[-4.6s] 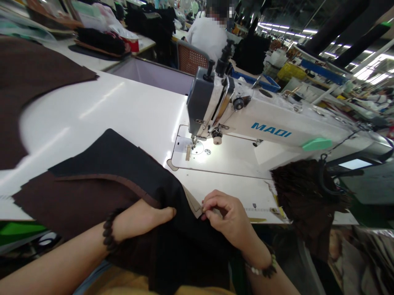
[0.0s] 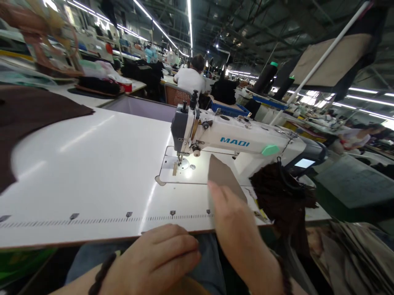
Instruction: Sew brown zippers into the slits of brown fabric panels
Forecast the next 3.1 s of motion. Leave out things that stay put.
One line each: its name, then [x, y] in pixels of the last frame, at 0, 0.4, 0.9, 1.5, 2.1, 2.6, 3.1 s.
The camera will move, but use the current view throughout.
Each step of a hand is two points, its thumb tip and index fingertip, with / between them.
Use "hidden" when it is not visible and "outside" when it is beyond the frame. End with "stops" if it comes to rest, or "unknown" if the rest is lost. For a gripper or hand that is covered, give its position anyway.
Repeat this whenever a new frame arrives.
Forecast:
beige pocket fabric piece: [225, 182] [192, 203] [183, 196] [185, 197] [185, 199] [193, 212] [196, 203]
left hand: [187, 269]/[208, 263] [175, 258]/[190, 249] [152, 232]/[160, 222] [146, 207]/[143, 216] [143, 206]/[148, 207] [171, 186]/[181, 181] [176, 184]/[177, 173]
right hand: [221, 200]/[208, 185] [209, 205]/[204, 197] [195, 230]/[189, 225] [201, 212]/[204, 221] [203, 218]/[201, 216] [176, 213]/[175, 205] [183, 193]/[176, 178]

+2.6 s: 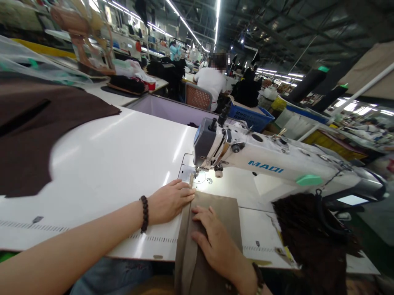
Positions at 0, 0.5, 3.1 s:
beige pocket fabric piece: [209, 238] [212, 225] [213, 214]
left hand: [188, 202]/[198, 197] [192, 198]/[194, 185] [185, 255]/[184, 265]
right hand: [192, 236]/[191, 226] [199, 211]/[193, 192] [195, 261]/[188, 256]

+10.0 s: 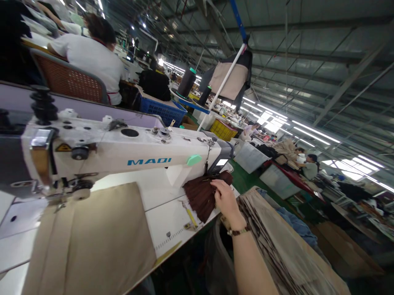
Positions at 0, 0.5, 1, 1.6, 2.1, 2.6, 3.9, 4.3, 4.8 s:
beige pocket fabric piece: [92, 242] [92, 242] [92, 242] [92, 242] [92, 242] [92, 242] [82, 286] [94, 280] [99, 269]
brown zipper: hidden [206, 189] [33, 288] [30, 292] [47, 279] outside outside outside outside
right hand: [218, 189]/[210, 182] [212, 191]/[205, 188] outside outside [49, 259]/[39, 267] [60, 276]/[32, 286] [47, 287]/[41, 256] [56, 283]/[40, 257] [67, 271]/[56, 245]

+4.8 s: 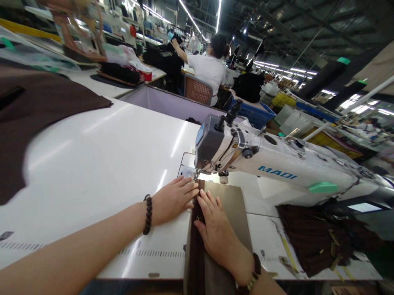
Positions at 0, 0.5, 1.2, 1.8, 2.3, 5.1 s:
beige pocket fabric piece: [219, 236] [219, 227] [218, 231] [219, 232] [219, 233] [218, 197]
brown zipper: [197, 235] [197, 227] [198, 228] [197, 231] [196, 231] [200, 204]
left hand: [194, 204]/[199, 192] [193, 201]/[200, 188] [187, 234]/[193, 228] [192, 277]/[195, 277] [189, 279]/[190, 281] outside/[38, 85]
right hand: [201, 220]/[197, 198] [201, 214]/[197, 193] [196, 214]/[198, 191] [195, 215]/[197, 191] [194, 214]/[197, 189] [198, 210]/[195, 191]

